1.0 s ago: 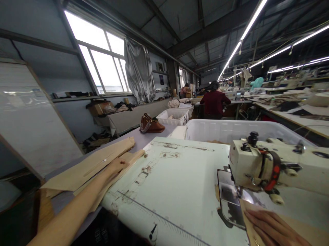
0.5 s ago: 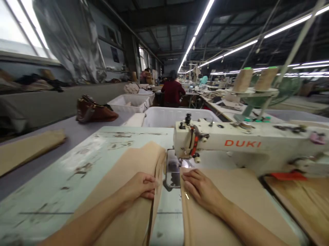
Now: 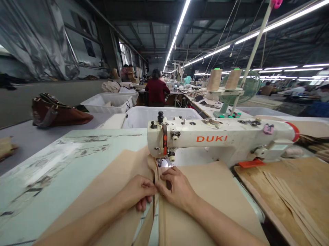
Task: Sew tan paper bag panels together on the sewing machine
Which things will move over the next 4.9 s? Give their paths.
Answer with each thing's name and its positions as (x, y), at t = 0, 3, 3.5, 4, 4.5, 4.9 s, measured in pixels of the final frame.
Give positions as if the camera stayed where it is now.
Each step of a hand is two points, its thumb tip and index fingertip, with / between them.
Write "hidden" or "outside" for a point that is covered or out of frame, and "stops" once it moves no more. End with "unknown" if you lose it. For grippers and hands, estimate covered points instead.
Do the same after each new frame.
tan panel with slot: (116, 188) (116, 215) (129, 198) (132, 200) (134, 210) (133, 216)
tan panel with zipper: (208, 205) (212, 206) (208, 199) (209, 193) (210, 199) (210, 202)
stack of tan panels: (113, 200) (32, 154) stops
right hand: (158, 185)/(160, 184) (163, 183)/(161, 182) (167, 186)/(160, 183) (168, 195)/(160, 192) (164, 197)/(158, 192) (167, 192)/(158, 189)

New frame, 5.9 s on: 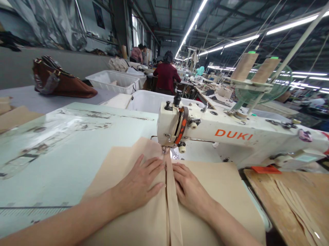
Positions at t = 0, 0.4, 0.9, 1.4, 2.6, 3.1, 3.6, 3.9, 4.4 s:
tan panel with slot: (131, 198) (131, 189) (132, 172) (134, 170) (126, 192) (123, 207) (124, 207) (118, 215) (137, 196)
tan panel with zipper: (216, 202) (214, 196) (208, 179) (207, 175) (217, 203) (217, 203) (217, 203) (217, 203) (212, 197)
left hand: (162, 182)/(166, 167) (162, 186)/(167, 167) (160, 173)/(166, 157) (158, 173)/(167, 157) outside/(163, 219) outside outside outside outside/(157, 236)
right hand: (175, 178)/(165, 175) (176, 173)/(166, 165) (174, 163)/(165, 155) (173, 164)/(164, 155) outside (193, 235)/(200, 241) (203, 239)/outside outside (173, 242)/(164, 230)

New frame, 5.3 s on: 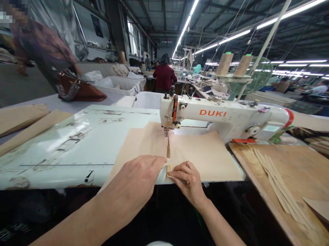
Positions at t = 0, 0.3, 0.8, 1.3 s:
tan panel with slot: (140, 154) (140, 153) (144, 160) (145, 160)
left hand: (152, 168)/(166, 166) (150, 174)/(165, 171) (162, 187)/(171, 185) (164, 186)/(171, 185)
right hand: (171, 176)/(168, 174) (171, 177)/(168, 177) (177, 179)/(176, 185) (179, 178)/(176, 184)

